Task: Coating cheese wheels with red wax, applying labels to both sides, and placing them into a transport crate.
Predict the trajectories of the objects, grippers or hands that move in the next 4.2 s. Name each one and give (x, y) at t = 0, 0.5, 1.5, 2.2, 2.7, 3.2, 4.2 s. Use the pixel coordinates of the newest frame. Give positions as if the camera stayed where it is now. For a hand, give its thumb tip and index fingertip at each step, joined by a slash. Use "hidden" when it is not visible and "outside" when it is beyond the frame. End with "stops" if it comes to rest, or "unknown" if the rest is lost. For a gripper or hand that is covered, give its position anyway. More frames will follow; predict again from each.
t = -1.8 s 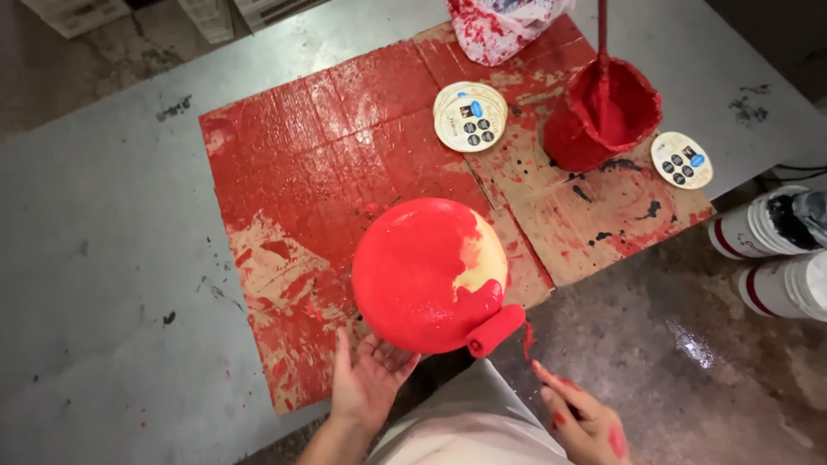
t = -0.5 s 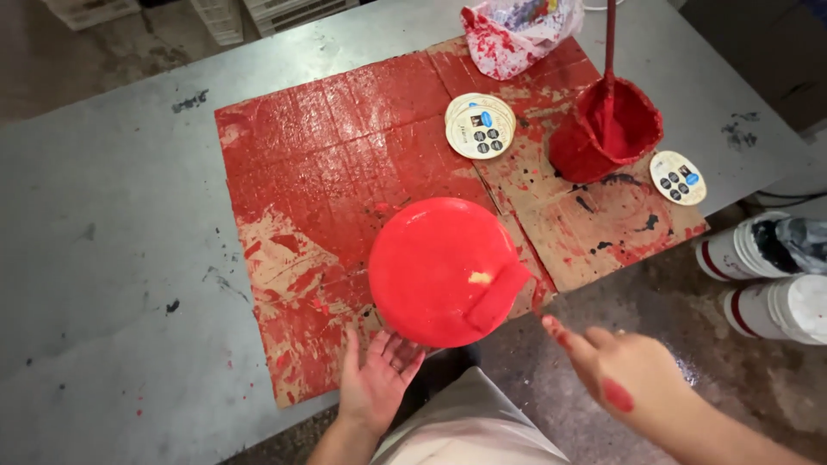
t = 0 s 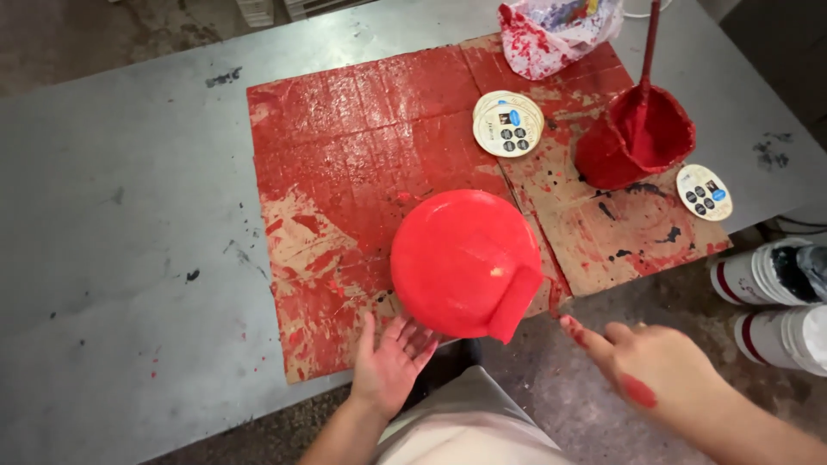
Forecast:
small paint roller with black handle: (516, 305) (511, 302) (510, 193) (538, 221) (470, 330) (564, 299) (511, 269)
left hand: (364, 314)/(411, 313) (359, 316)/(414, 309) (355, 316)/(409, 311) (360, 316)/(411, 314) (342, 336)/(393, 324) (328, 345)/(379, 330) (305, 355)/(356, 333)
right hand: (621, 359)/(566, 317) (620, 343)/(555, 303) (558, 239)/(550, 224) (580, 279)/(569, 264) (539, 374)/(516, 361) (637, 347)/(608, 332) (578, 279)/(560, 254)

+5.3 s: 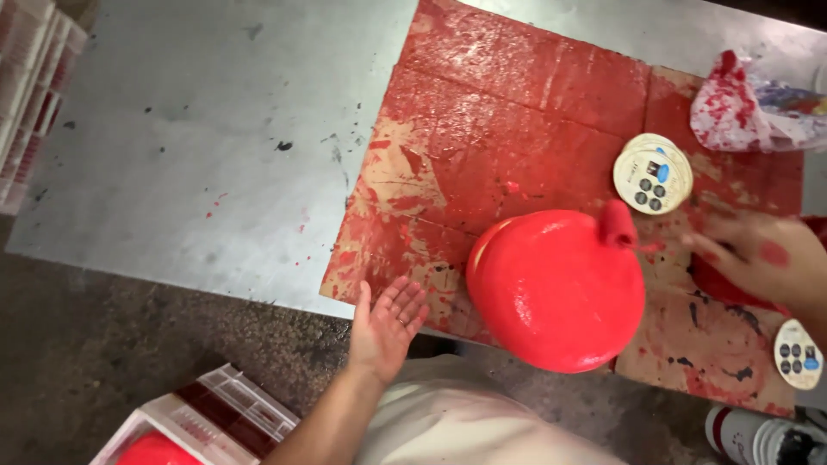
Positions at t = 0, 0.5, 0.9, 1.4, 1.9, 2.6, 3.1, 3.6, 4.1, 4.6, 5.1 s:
small paint roller with black handle: (618, 226) (605, 370) (582, 294) (628, 332) outside (797, 298) stops
round Holanda cheese label: (651, 177) (651, 177) (651, 177) (651, 177) (651, 177) (651, 177) (651, 177) (651, 177) (651, 177) (683, 180) (605, 281)
left hand: (360, 284)/(407, 280) (380, 274)/(425, 279) (394, 278)/(435, 286) (407, 283)/(443, 286) (418, 307)/(441, 305) (426, 326)/(448, 327) (427, 312)/(449, 319) (404, 339)/(430, 335) (360, 392)/(382, 381) (384, 368)/(402, 351) (411, 344)/(426, 329)
right hand: (686, 246)/(710, 252) (662, 403)/(670, 443) (636, 361)/(615, 358) (703, 372)/(709, 400) (800, 343)/(800, 333) (745, 355)/(729, 345) (678, 403)/(702, 369) (654, 264)/(665, 248) (618, 202)/(625, 196) (686, 186)/(697, 180) (633, 311)/(661, 318)

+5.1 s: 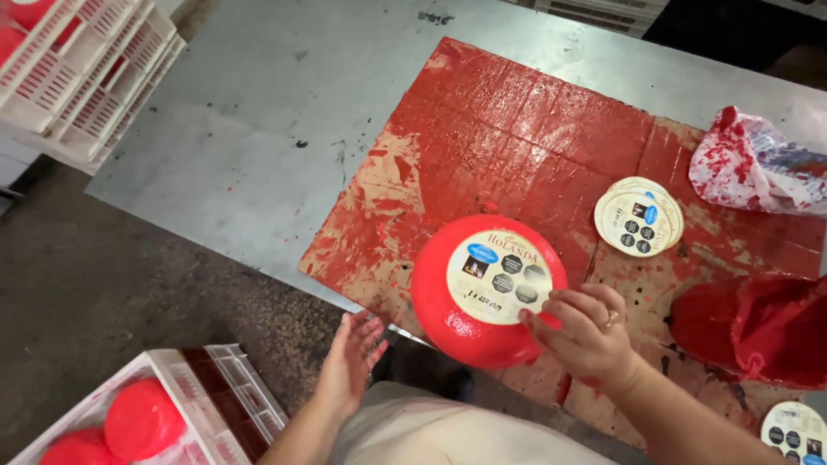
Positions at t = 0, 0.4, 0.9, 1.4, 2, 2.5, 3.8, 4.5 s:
left hand: (343, 318)/(367, 314) (339, 324)/(366, 320) (331, 323)/(358, 321) (324, 314)/(352, 313) (309, 302)/(338, 303) (310, 296)/(338, 297) (326, 290)/(351, 294) (329, 290)/(354, 293)
right hand: (524, 311)/(541, 318) (520, 325)/(520, 326) (519, 358)/(513, 331) (545, 287)/(579, 239) (500, 267)/(531, 218) (467, 278)/(494, 229) (474, 319)/(490, 256) (483, 292)/(497, 234)

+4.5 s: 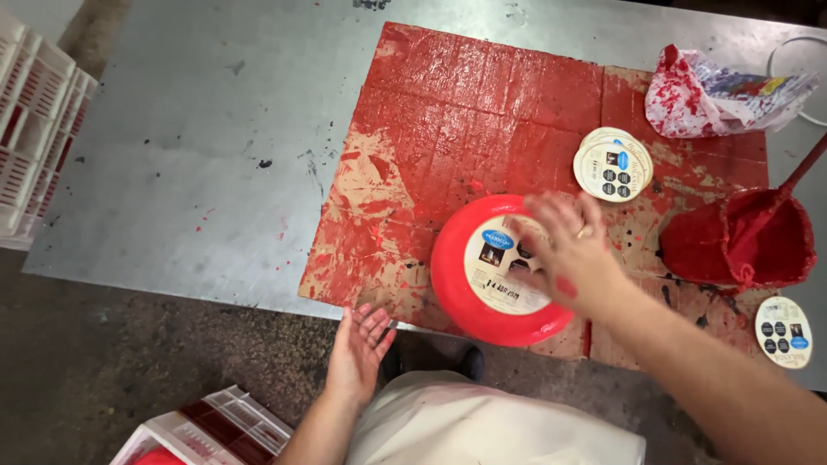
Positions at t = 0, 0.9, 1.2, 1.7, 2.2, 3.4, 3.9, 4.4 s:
red waxed cheese wheel: (508, 270) (508, 270) (508, 270) (508, 270) (516, 252) (493, 248) (231, 241) outside
round Holanda cheese label: (513, 264) (513, 264) (513, 264) (513, 264) (525, 250) (503, 247) (204, 243) outside
left hand: (344, 313)/(368, 308) (337, 313)/(365, 312) (337, 303)/(366, 304) (354, 278)/(385, 280) (431, 233)/(455, 251) (399, 216)/(437, 225) (123, 232)/(191, 233) outside
right hand: (509, 277)/(508, 217) (530, 228)/(550, 172) (541, 303)/(566, 244) (631, 272)/(642, 256) (559, 172)/(536, 185) unknown

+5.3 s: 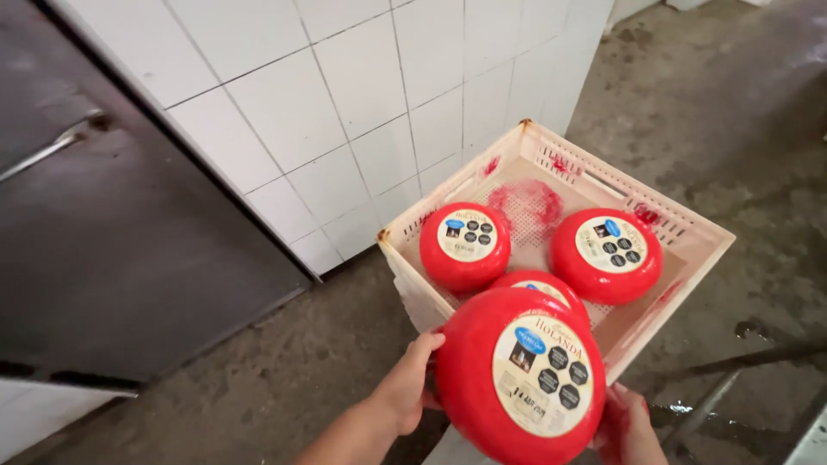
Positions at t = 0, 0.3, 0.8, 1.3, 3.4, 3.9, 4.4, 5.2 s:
red waxed cheese wheel: (519, 376) (515, 277) (536, 172) (537, 162) (536, 185) (536, 185) (536, 185) hidden
round Holanda cheese label: (543, 375) (535, 275) (551, 169) (548, 161) (535, 175) (535, 175) (535, 175) hidden
left hand: (440, 333)/(461, 327) (453, 219)/(470, 226) (486, 128)/(498, 147) (490, 134)/(503, 146) unknown
right hand: (617, 384)/(585, 383) (602, 298)/(573, 298) (607, 189)/(582, 201) (602, 164)/(574, 186) outside outside outside outside

